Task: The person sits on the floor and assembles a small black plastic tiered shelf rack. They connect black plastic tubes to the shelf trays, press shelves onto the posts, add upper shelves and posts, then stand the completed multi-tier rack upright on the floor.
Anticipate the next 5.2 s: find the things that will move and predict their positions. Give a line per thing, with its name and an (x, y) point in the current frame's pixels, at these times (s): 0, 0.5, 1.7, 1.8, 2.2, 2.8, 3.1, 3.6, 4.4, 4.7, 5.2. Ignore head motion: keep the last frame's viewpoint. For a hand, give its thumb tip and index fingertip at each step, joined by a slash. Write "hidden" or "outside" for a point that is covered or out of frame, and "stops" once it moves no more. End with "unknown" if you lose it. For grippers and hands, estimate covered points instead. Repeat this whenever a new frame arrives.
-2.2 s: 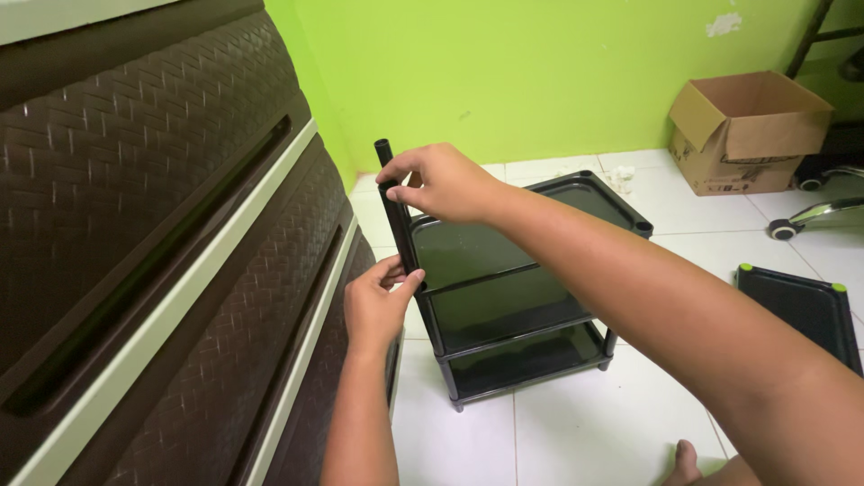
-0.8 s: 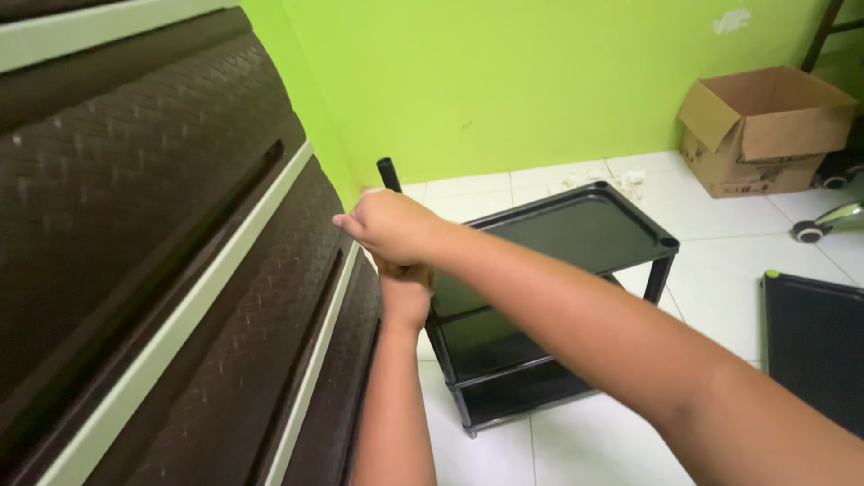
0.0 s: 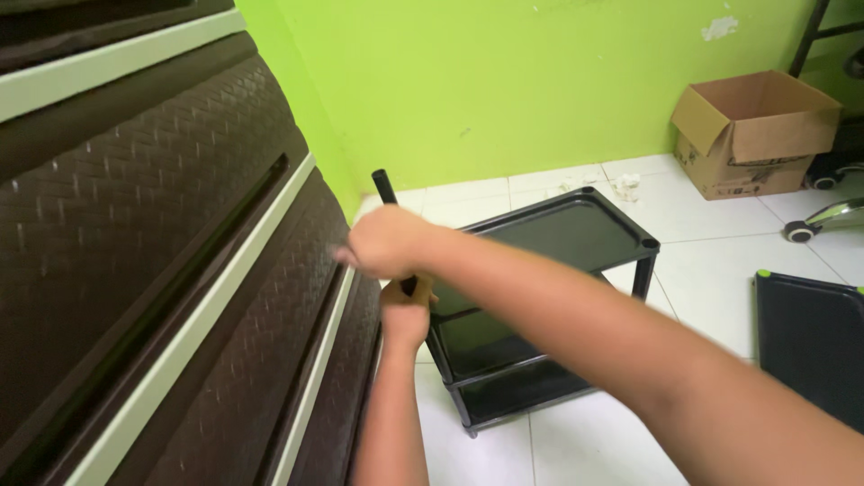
left hand: (429, 272)/(428, 284) (438, 301)/(419, 265) (443, 296)/(424, 272) (439, 296)/(418, 272) (437, 301)/(418, 272) (413, 267)/(360, 229) (521, 265)/(498, 195) (789, 317)/(800, 249) outside outside outside
right hand: (331, 248)/(381, 254) (332, 232)/(379, 267) (357, 198)/(376, 234) (359, 205)/(372, 238) (367, 224)/(380, 247) (464, 184)/(461, 195) (682, 173)/(658, 172) outside outside outside outside

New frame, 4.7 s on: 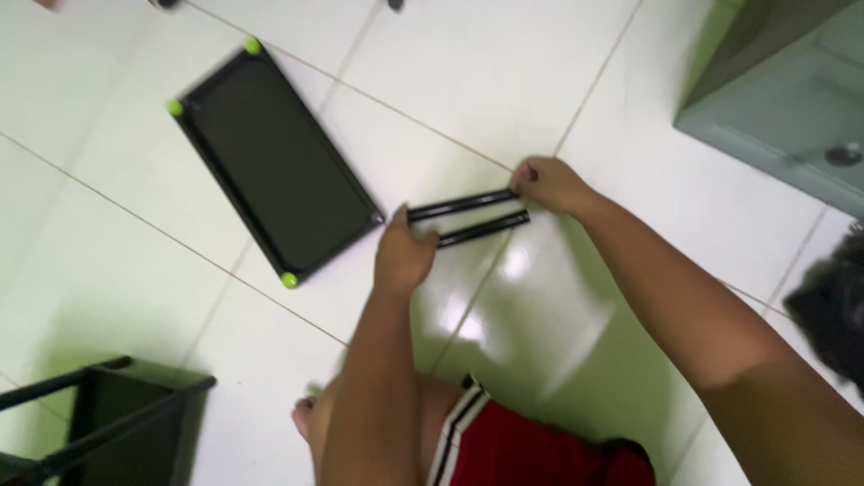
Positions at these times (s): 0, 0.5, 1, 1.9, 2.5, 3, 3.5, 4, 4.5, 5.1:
black plastic tube: (462, 204) (459, 178) (189, 142) hidden outside outside outside outside outside outside
left hand: (435, 233)/(402, 203) (428, 221)/(398, 187) (98, 227)/(26, 175) unknown
right hand: (514, 182)/(513, 185) (528, 161)/(522, 149) (375, 38)/(357, 18) outside outside outside outside unknown

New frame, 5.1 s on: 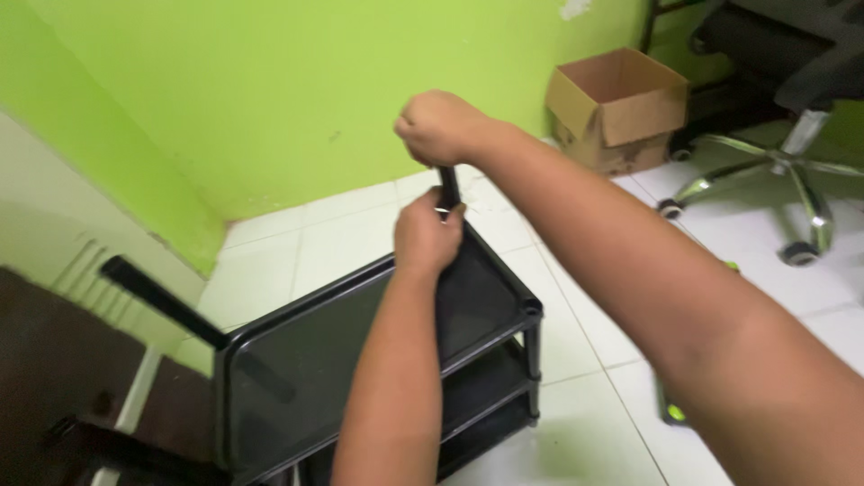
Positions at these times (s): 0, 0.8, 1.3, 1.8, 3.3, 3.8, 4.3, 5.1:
black plastic tube: (447, 175) (445, 158) (448, 175) stops
black plastic tube: outside outside outside outside outside outside outside (826, 386)
left hand: (462, 208)/(449, 200) (464, 210)/(452, 203) (465, 211)/(451, 205) (465, 210)/(452, 200) (835, 366)/(821, 291) outside/(787, 445) outside/(774, 472) (789, 396)/(778, 353)
right hand: (413, 140)/(430, 147) (379, 117)/(413, 131) (376, 116)/(407, 142) (381, 130)/(413, 152) outside outside outside outside

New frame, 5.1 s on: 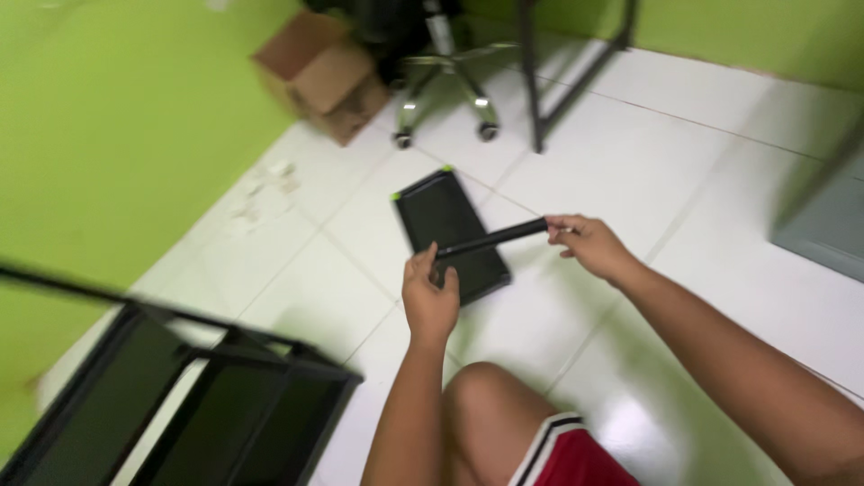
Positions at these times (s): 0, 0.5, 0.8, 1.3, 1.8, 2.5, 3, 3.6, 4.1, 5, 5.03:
black plastic tube: (491, 239) (246, 219) (71, 268) (78, 327) (91, 333) (120, 332) (143, 315) (141, 328) stops
left hand: (450, 271)/(435, 245) (226, 274)/(201, 257) (159, 323)/(128, 308) (175, 340)/(164, 329) (180, 336)/(170, 325) (202, 334)/(198, 322) (203, 334)/(190, 325) (196, 340)/(183, 333) (198, 338)/(186, 336) (195, 339)/(190, 328) (194, 339)/(189, 328)
right hand: (556, 234)/(547, 223) (341, 169)/(325, 133) (81, 191)/(67, 164) (29, 291)/(16, 273) (53, 305)/(39, 290) (66, 318)/(60, 290) outside (61, 297)/(106, 308) (26, 310)/(108, 313) (22, 296)/(106, 313) (20, 294)/(103, 311)

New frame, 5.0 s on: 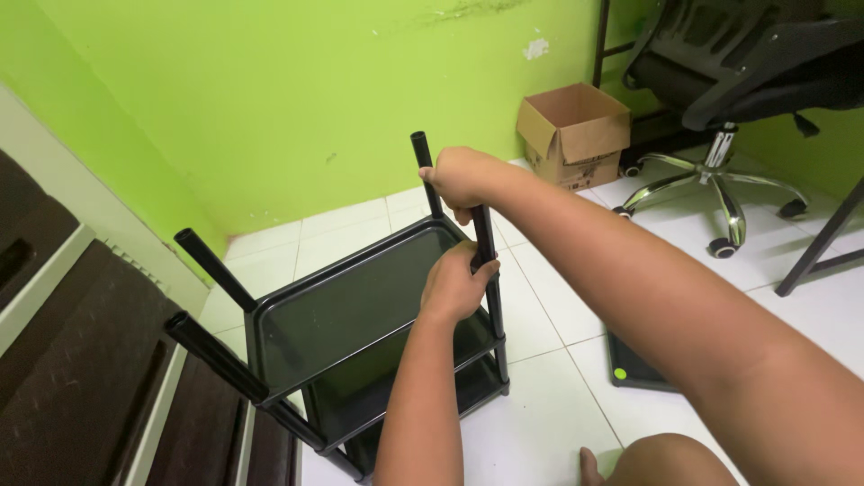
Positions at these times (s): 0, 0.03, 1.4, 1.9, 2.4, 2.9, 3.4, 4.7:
black plastic tube: (483, 232) (482, 232) (480, 233) (478, 231) (464, 220) (478, 220) stops
black shelf tray with green corner caps: (641, 362) (641, 362) (641, 362) (641, 362) (641, 362) (641, 362) (655, 318) (635, 266)
left hand: (495, 265)/(484, 256) (495, 265)/(485, 256) (499, 274)/(478, 263) (495, 270)/(476, 257) (490, 266)/(462, 231) (556, 280)/(545, 236) (622, 356)/(585, 326) (583, 312)/(570, 293)
right hand: (421, 170)/(454, 211) (421, 168)/(453, 209) (434, 139)/(450, 182) (418, 151)/(444, 193) (465, 142)/(460, 176) (624, 188)/(607, 219) (677, 301)/(684, 325) (680, 277)/(669, 280)

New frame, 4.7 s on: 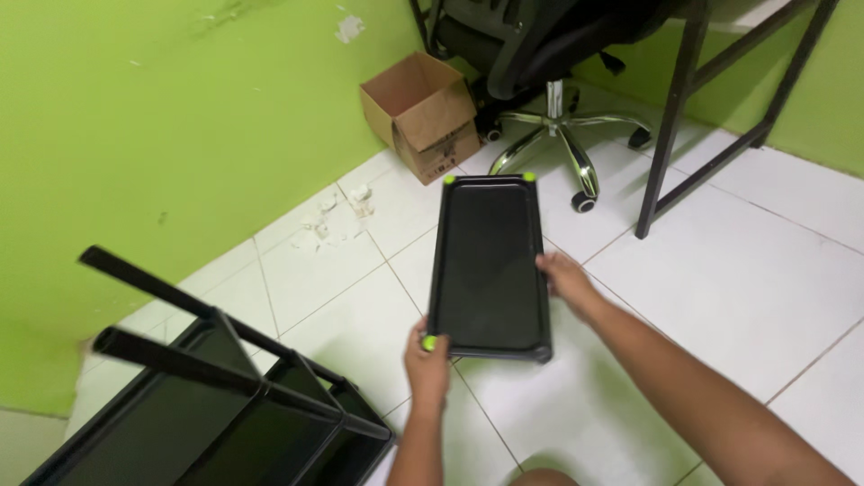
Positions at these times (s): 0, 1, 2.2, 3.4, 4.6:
black shelf tray with green corner caps: (489, 266) (485, 297) outside outside outside
left hand: (445, 337)/(431, 317) (378, 434)/(290, 374) outside outside outside
right hand: (539, 258)/(534, 260) (592, 183)/(587, 192) (119, 212)/(136, 177) (145, 215)/(165, 197) (173, 220)/(175, 206)

